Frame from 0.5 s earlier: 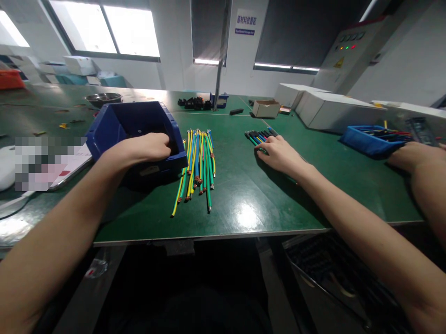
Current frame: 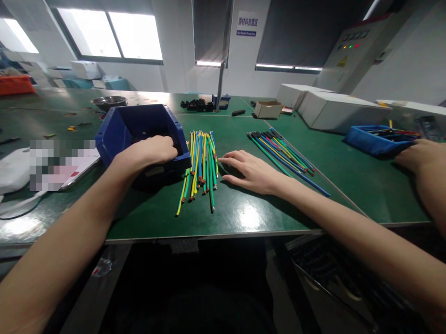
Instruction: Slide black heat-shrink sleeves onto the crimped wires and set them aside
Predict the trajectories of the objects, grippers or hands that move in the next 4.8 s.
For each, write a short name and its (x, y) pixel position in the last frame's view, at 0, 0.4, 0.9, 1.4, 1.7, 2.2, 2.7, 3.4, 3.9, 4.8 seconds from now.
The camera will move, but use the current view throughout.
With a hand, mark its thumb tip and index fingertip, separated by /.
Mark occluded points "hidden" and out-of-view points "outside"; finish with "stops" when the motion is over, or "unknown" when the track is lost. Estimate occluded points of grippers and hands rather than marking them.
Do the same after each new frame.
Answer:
short blue crimped wire: hidden hidden (218, 146) (222, 148) (227, 150) (250, 133) (255, 148) (246, 152) (243, 155) (240, 151)
black heat-shrink sleeve: hidden hidden (184, 118) hidden hidden hidden (225, 152) (228, 154) (227, 157) (223, 153)
right hand: (225, 178)/(220, 161) (223, 178)/(216, 167) (220, 154)/(215, 145) (222, 157)/(221, 152) (231, 155)/(228, 153) (251, 140)/(247, 137) (255, 143)/(264, 155) (247, 147)/(259, 158) (244, 151)/(254, 161) (242, 148)/(251, 156)

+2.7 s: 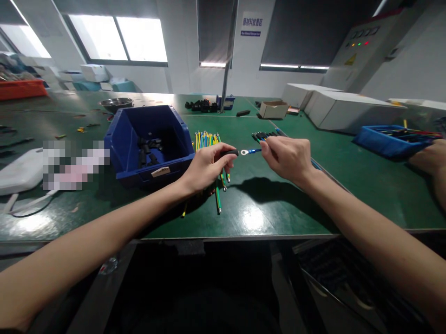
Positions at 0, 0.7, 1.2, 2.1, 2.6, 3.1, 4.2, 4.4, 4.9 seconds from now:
short blue crimped wire: (261, 149) (252, 154) (249, 156) (246, 152) (246, 151) (244, 156) (246, 156) (246, 154) (251, 144)
black heat-shrink sleeve: (231, 153) (234, 155) (232, 158) (228, 154) (229, 154) (233, 157) (233, 156) (235, 156) (241, 146)
left hand: (238, 157)/(237, 155) (240, 160)/(239, 158) (238, 162)/(238, 160) (235, 158)/(231, 168) (234, 158)/(236, 156) (238, 162)/(239, 160) (226, 155)/(223, 163) (227, 157)/(223, 166) (227, 150)/(223, 163)
right hand: (261, 144)/(270, 156) (253, 148)/(265, 159) (249, 152)/(260, 163) (248, 149)/(256, 157) (251, 147)/(255, 154) (245, 153)/(247, 160) (244, 161)/(241, 157) (244, 157)/(240, 156) (249, 149)/(248, 149)

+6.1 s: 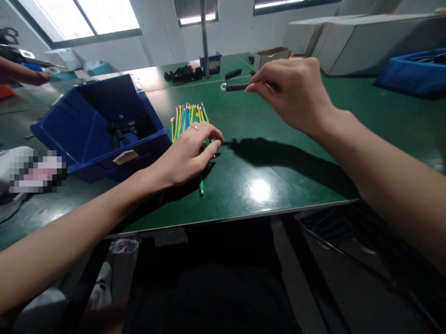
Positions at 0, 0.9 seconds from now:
short blue crimped wire: (256, 87) (278, 114)
black heat-shrink sleeve: (238, 87) (261, 114)
left hand: (220, 143)/(222, 145) (214, 157)/(224, 143)
right hand: (242, 91)/(249, 91) (276, 115)/(269, 113)

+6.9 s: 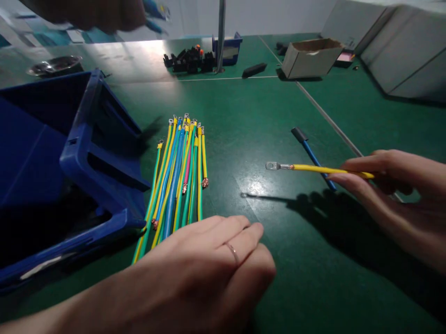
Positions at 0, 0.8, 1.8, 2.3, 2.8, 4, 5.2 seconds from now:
yellow-green crimped wire: (338, 172) (325, 194) hidden hidden (327, 212) outside (331, 311)
black heat-shrink sleeve: hidden hidden (237, 227) (254, 220) (271, 213) (253, 262) (240, 260)
left hand: (229, 260)/(264, 251) (260, 277)/(275, 273) (255, 228)/(266, 221) (266, 241)/(248, 183) (246, 209)/(252, 211) (230, 277)/(239, 262) (216, 272)/(210, 283)
right hand: (334, 178)/(339, 181) (318, 201)/(324, 204) unknown

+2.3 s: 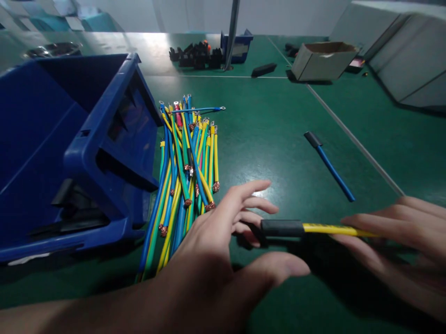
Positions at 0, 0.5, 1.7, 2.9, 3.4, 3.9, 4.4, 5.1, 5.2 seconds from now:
yellow-green crimped wire: hidden (360, 228) hidden outside outside outside (372, 316) (408, 320) (400, 318)
black heat-shrink sleeve: (273, 231) (291, 225) (280, 283) (264, 280) (259, 275) (263, 280) (254, 265) (261, 260) (259, 261)
left hand: (293, 258)/(266, 190) (265, 219)/(272, 222) (258, 305)/(263, 282) (240, 297)/(228, 305) (238, 289)/(232, 296) (240, 305)/(235, 298) (230, 281)/(212, 294) (233, 305)/(204, 305) (234, 308)/(204, 309)

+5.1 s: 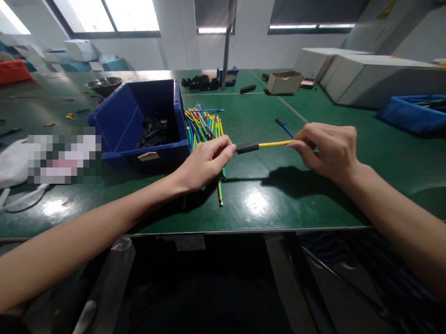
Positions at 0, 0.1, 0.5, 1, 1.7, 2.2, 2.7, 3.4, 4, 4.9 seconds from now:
short blue crimped wire: (287, 131) (287, 131) (287, 131) (287, 131) (287, 131) (287, 131) (289, 132) (304, 127) (309, 125) (309, 125)
black heat-shrink sleeve: (279, 122) (279, 122) (279, 122) (279, 122) (279, 122) (279, 122) (280, 122) (294, 118) (299, 116) (299, 116)
yellow-green crimped wire: (291, 142) (289, 142) (310, 108) (319, 117) (298, 151) (300, 151) (303, 149) (318, 140) (324, 141) (327, 143)
black heat-shrink sleeve: (248, 148) (247, 149) (276, 88) (311, 83) (272, 120) (274, 124) (276, 122) (291, 120) (298, 118) (294, 117)
left hand: (237, 148)/(226, 161) (238, 148)/(227, 161) (209, 115)/(214, 110) (172, 133)/(169, 133) (167, 139)/(172, 139) (165, 141)/(172, 140) (164, 140)/(176, 138) (163, 143)/(176, 144) (163, 143)/(172, 144) (172, 134)/(173, 130)
right hand: (285, 146)/(296, 149) (285, 145)/(295, 149) (314, 116)/(312, 102) (317, 121)/(305, 115) (288, 142)/(280, 133) (286, 141)/(283, 136) (290, 139)/(295, 126) (307, 134)/(312, 135) (312, 128)/(319, 134) (226, 153)/(226, 148)

